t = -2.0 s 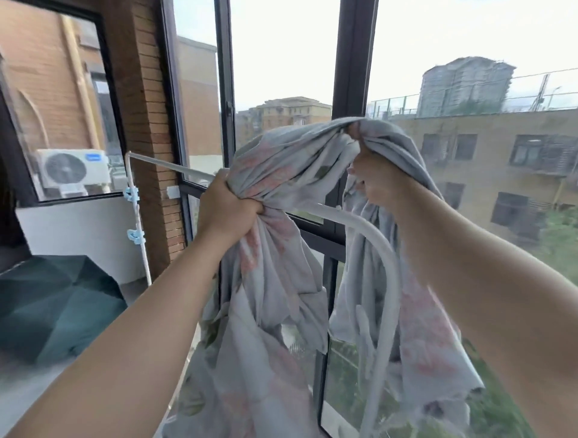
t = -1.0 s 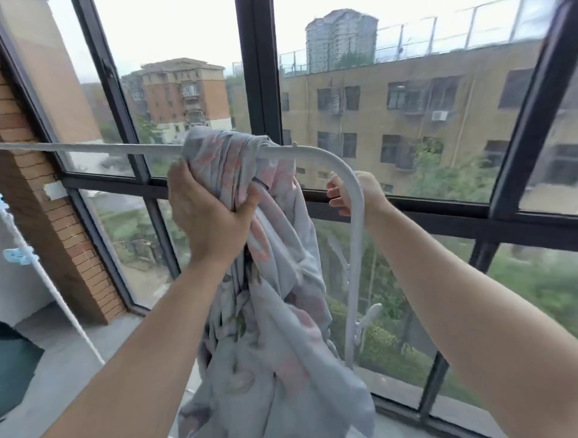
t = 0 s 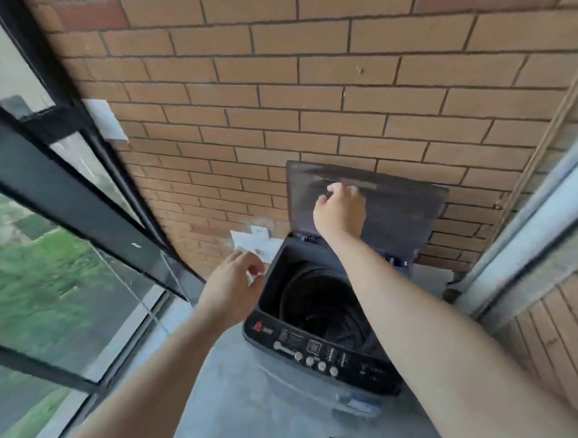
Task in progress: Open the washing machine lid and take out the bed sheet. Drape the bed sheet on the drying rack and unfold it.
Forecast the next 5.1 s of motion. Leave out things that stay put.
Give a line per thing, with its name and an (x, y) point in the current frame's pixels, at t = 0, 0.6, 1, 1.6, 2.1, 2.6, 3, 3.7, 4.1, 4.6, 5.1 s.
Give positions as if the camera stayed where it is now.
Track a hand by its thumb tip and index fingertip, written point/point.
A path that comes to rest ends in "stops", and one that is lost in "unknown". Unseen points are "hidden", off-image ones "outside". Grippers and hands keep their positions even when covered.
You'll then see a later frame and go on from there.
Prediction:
dark washing machine lid: (366, 210) (340, 217) (348, 273) (242, 313) hidden hidden hidden hidden hidden hidden hidden
left hand: (259, 273)/(263, 270) (305, 259)/(306, 254) (272, 304)/(274, 299) outside unknown
right hand: (327, 193)/(330, 188) (340, 216)/(353, 217) (339, 319)/(343, 325) outside unknown

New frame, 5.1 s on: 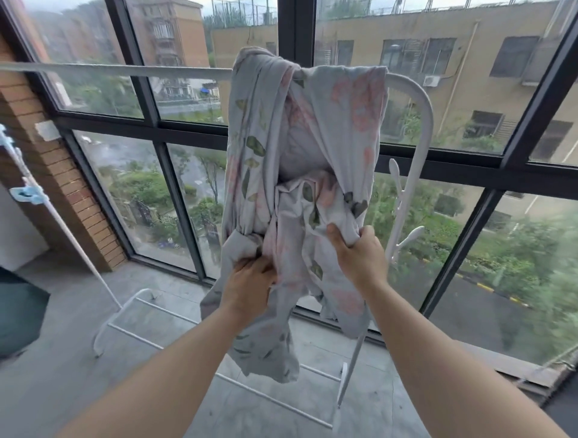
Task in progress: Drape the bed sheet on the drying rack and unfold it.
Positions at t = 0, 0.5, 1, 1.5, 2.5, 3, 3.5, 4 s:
grey floral bed sheet: (298, 208) (289, 219) (276, 264) (284, 246) (298, 220) (297, 237) (295, 259) (291, 269)
left hand: (260, 299)/(270, 289) (263, 314)/(266, 282) (293, 320)/(294, 315) (285, 412)/(291, 393) (263, 298)/(250, 298) (258, 357)/(231, 331) (263, 413)/(266, 394) (242, 437)/outside
right hand: (331, 224)/(351, 239) (342, 318)/(341, 318) (317, 393)/(311, 394) (291, 346)/(312, 321) (325, 313)/(332, 290) (325, 370)/(327, 366) (314, 412)/(312, 413) (307, 407)/(312, 418)

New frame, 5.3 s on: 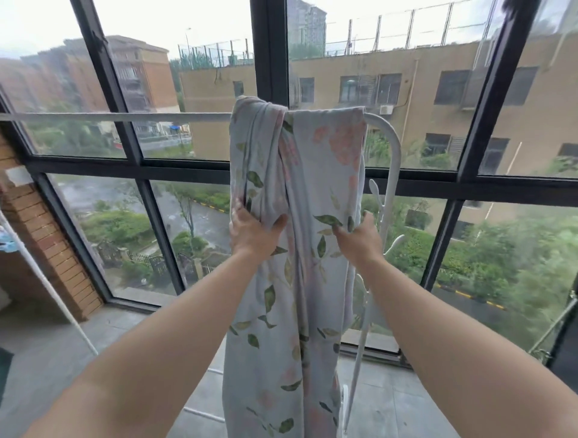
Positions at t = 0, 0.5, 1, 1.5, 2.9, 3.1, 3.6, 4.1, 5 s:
grey floral bed sheet: (294, 266) (305, 238) (294, 216) (299, 213) (296, 241) (296, 235) (298, 234) (296, 216) (285, 215)
left hand: (286, 214)/(236, 201) (272, 193)/(272, 193) (264, 76)/(270, 79) (273, 98)/(278, 85) (285, 132)/(283, 137) (291, 112)/(289, 118) (268, 108)/(269, 128) (254, 107)/(264, 117) (217, 100)/(227, 95)
right hand: (336, 224)/(354, 217) (275, 178)/(286, 171) (276, 85)/(286, 73) (304, 87)/(311, 86) (315, 135)/(316, 109) (316, 108)/(323, 96) (329, 98)/(321, 118) (335, 96)/(330, 102) (337, 98)/(351, 97)

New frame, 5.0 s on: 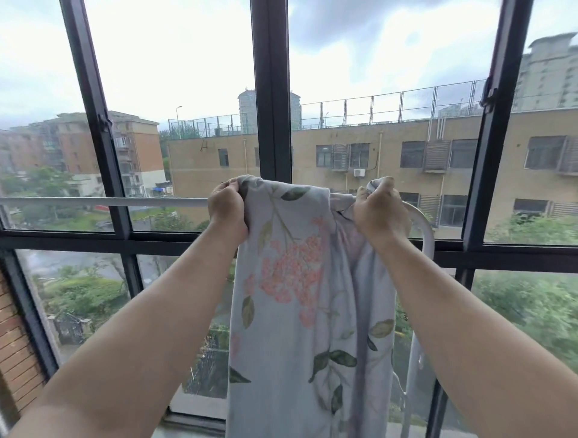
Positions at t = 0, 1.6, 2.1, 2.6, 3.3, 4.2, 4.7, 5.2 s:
grey floral bed sheet: (314, 312) (301, 290) (314, 298) (322, 302) (315, 298) (300, 292) (295, 276) (272, 289)
left hand: (236, 187)/(246, 181) (179, 193)/(188, 192) unknown
right hand: (366, 186)/(378, 184) (306, 176)/(321, 196) (307, 181)/(320, 202) (308, 182)/(321, 197) (304, 184)/(317, 200) (315, 185)/(321, 205) (202, 191)/(220, 200) (231, 194)/(245, 209)

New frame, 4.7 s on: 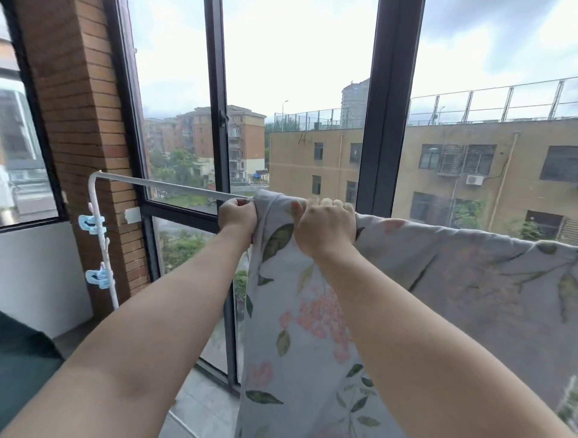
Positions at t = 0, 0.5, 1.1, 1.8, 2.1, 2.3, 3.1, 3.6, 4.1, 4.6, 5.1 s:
grey floral bed sheet: (388, 316) (357, 322) (287, 320) (294, 319) (299, 321) (285, 321) (282, 321) (262, 308) (268, 319) (259, 314) (246, 302)
left hand: (252, 200)/(255, 205) (220, 186)/(218, 195) (212, 190)/(213, 199) (196, 185)/(197, 195) (192, 185)/(194, 197) (191, 184)/(197, 194) (176, 187)/(183, 194) (174, 188)/(184, 196) (167, 187)/(176, 193) (164, 187)/(172, 192) (158, 188)/(164, 193)
right hand: (298, 200)/(315, 210) (328, 206)/(340, 224) (247, 184)/(264, 196) (295, 199)/(307, 215) (333, 199)/(349, 218) (261, 183)/(275, 195) (305, 198)/(320, 216) (200, 194)/(214, 192) (252, 194)/(272, 207) (223, 183)/(242, 189) (208, 190)/(226, 199)

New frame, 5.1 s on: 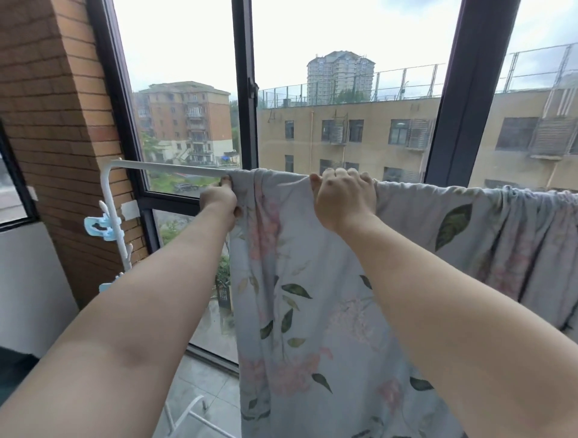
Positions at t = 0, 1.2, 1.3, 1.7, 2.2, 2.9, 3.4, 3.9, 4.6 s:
grey floral bed sheet: (379, 312) (356, 308) (357, 310) (362, 309) (341, 292) (294, 290) (286, 280) (270, 292) (230, 324)
left hand: (225, 175)/(232, 181) (210, 169)/(217, 182) (207, 168)/(213, 183) (221, 178)/(224, 194) (216, 279)/(222, 273) (205, 283)/(197, 272) (216, 277)/(215, 283) (224, 282)/(225, 294) (190, 313)/(186, 324)
right hand: (319, 175)/(330, 185) (298, 178)/(302, 178) (308, 178)/(312, 178) (318, 188)/(320, 177) (253, 255)/(251, 245) (234, 282)/(262, 276) (248, 275)/(256, 284) (229, 353)/(238, 359) (146, 423)/(160, 422)

